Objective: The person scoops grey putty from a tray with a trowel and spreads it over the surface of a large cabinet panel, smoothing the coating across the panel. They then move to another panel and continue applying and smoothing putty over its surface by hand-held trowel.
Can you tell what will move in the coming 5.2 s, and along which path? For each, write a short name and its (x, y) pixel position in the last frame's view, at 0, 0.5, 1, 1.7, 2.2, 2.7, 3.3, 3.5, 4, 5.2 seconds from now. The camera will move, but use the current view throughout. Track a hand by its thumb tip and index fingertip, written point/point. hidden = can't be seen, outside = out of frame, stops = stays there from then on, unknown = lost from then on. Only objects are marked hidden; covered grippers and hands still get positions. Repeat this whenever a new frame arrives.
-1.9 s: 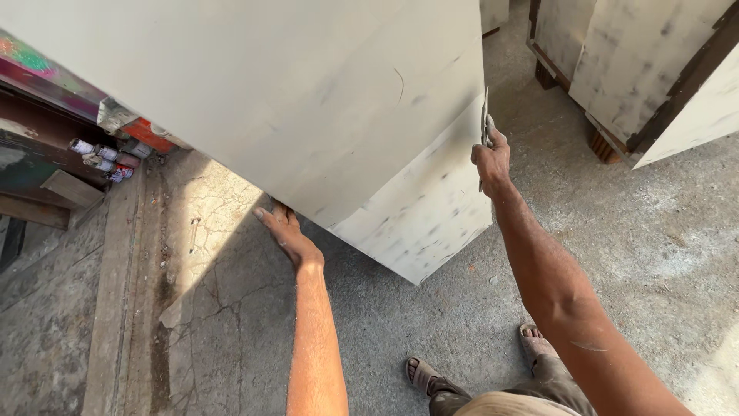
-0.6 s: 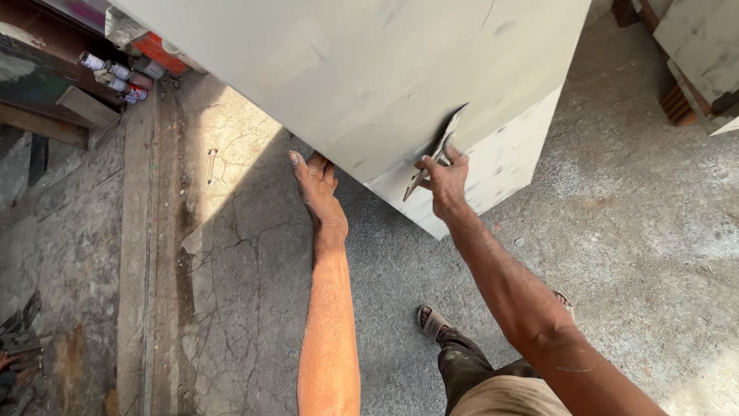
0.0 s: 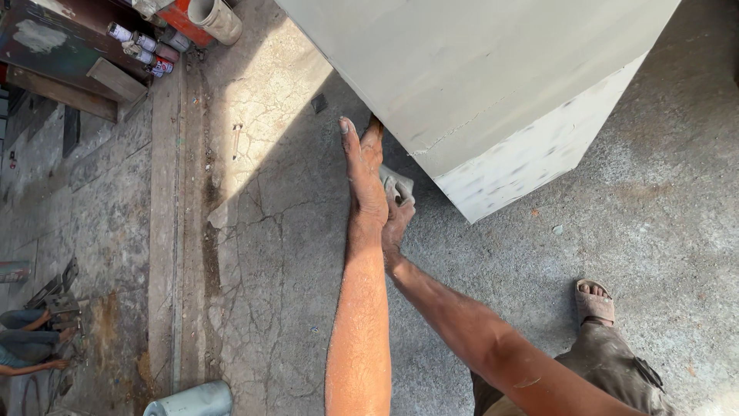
wide putty trowel: (396, 186) (579, 125) (644, 9) (407, 176) (551, 183) (572, 129) (562, 95) (565, 116) (630, 52) (437, 147)
left hand: (339, 130)/(365, 115) (333, 140)/(363, 117) (338, 131)/(364, 115) (342, 128)/(367, 112) (346, 165)/(377, 145) (431, 178)/(409, 164) (428, 175)/(408, 169) (434, 164)/(416, 157) (449, 169)/(433, 157) (459, 171)/(443, 157)
right hand: (387, 176)/(396, 165) (557, 129)/(584, 99) (620, 46)/(633, 4) (396, 203)/(408, 170) (543, 212)/(551, 166) (572, 165)/(557, 138) (545, 132)/(545, 105) (559, 142)/(561, 111) (610, 77)/(617, 41) (409, 168)/(431, 139)

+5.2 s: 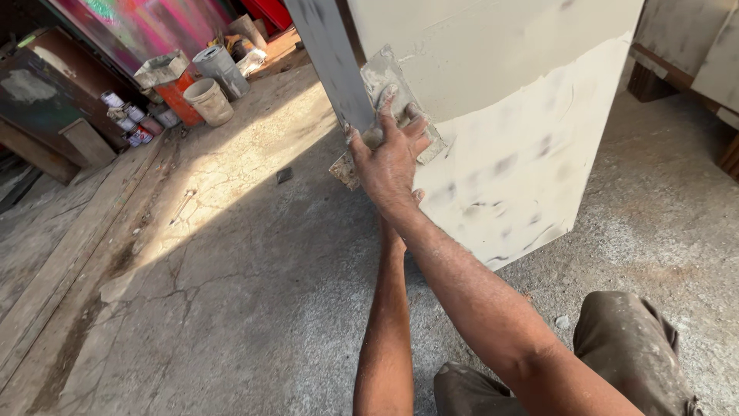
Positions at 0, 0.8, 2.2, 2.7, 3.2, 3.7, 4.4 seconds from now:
wide putty trowel: (390, 113) (629, 43) (390, 84) (444, 152) (550, 101) (538, 171) (586, 85)
left hand: (422, 189)/(403, 177) (415, 195)/(403, 183) (419, 188)/(405, 178) (416, 191)/(404, 183) (407, 204)/(397, 201) (404, 215)/(390, 208) (344, 131)/(332, 137)
right hand: (348, 137)/(383, 106) (610, 68)/(614, 38) (375, 119)/(398, 90) (441, 189)/(441, 142) (543, 143)/(529, 116) (534, 198)/(523, 165) (572, 113)/(586, 92)

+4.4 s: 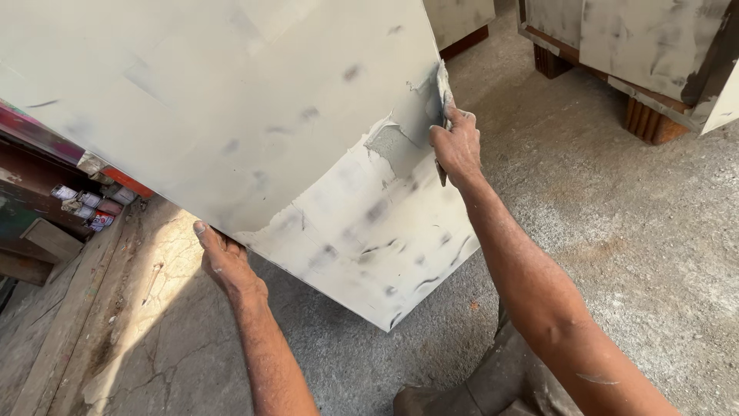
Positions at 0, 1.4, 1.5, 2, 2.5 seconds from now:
wide putty trowel: (443, 106) (262, 259) (260, 280) (424, 239) (453, 78)
left hand: (197, 227)/(211, 221) (142, 212)/(159, 181) (124, 218)/(149, 182) (169, 236)/(205, 208) (159, 224)/(199, 202)
right hand: (436, 137)/(449, 111) (226, 298)/(250, 249) (241, 313)/(257, 266) (423, 231)/(417, 212) (445, 110)/(448, 86)

